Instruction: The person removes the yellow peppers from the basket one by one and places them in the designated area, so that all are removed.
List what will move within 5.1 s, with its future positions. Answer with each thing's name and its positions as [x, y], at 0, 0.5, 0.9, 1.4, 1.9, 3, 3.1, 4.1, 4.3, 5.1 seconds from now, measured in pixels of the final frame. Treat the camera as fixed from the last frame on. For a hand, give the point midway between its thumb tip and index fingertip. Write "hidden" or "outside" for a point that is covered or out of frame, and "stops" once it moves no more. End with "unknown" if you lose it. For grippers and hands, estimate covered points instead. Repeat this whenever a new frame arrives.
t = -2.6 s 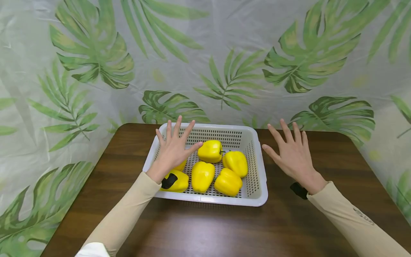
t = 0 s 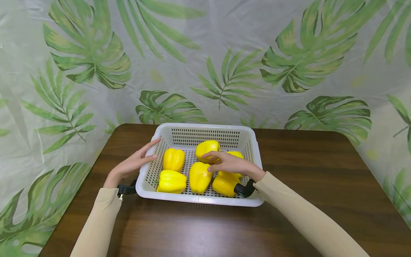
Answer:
yellow bell pepper: [200, 177] [200, 177] [198, 176] [200, 168] [206, 160] [234, 147] [237, 146] [272, 143] [276, 144] [276, 154]
right hand: [207, 163] [203, 167] [199, 169] [203, 161] [210, 153] [239, 139] [242, 139] [278, 134] [282, 136] [280, 147]

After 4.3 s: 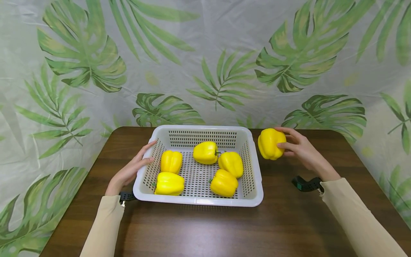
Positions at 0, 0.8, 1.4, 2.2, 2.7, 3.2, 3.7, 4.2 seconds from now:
yellow bell pepper: [272, 144] [272, 154] stops
right hand: [278, 135] [277, 146] [275, 149] [285, 144] [284, 140] [265, 141] [240, 154] [228, 167]

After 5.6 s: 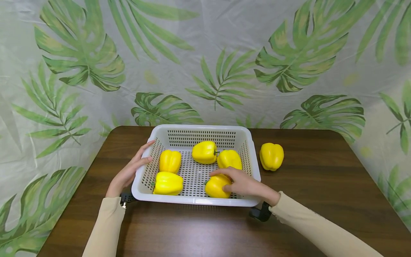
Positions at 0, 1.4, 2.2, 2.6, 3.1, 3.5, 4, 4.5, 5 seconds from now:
yellow bell pepper: [218, 186] [223, 169] [247, 153] [259, 151] [277, 148] [289, 147] [301, 152] [298, 158] [295, 159]
right hand: [220, 180] [227, 161] [253, 146] [265, 143] [283, 140] [296, 140] [307, 144] [303, 150] [300, 152]

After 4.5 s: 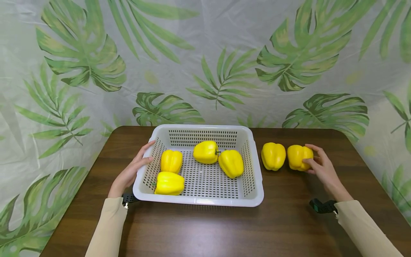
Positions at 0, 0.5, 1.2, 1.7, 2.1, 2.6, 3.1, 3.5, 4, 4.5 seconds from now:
right hand: [306, 150] [302, 151] [309, 147] [309, 142] [293, 139] [267, 140] [249, 141] [236, 143] [228, 150] [225, 157]

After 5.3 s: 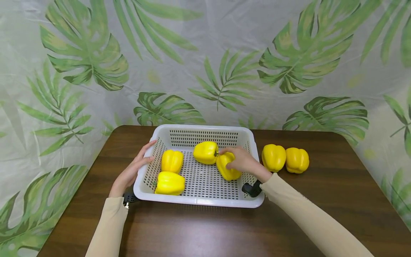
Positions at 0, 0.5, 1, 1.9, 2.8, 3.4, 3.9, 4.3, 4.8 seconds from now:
yellow bell pepper: [229, 166] [227, 167] [225, 166] [229, 157] [242, 152] [258, 150] [274, 148] [286, 147] [301, 149]
right hand: [226, 160] [223, 162] [224, 158] [232, 149] [248, 143] [265, 139] [282, 137] [294, 137] [309, 139]

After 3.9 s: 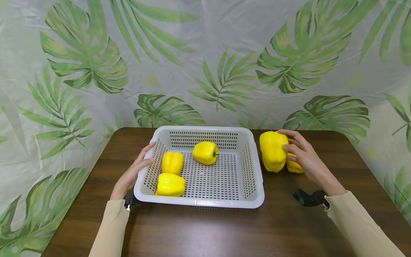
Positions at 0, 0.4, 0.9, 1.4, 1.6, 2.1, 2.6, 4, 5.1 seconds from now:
yellow bell pepper: [274, 148] [286, 146] [301, 148] [316, 150] [321, 151] [325, 157] [322, 161] stops
right hand: [282, 137] [293, 137] [308, 138] [324, 140] [330, 142] [332, 147] [327, 150] [324, 141] [247, 138]

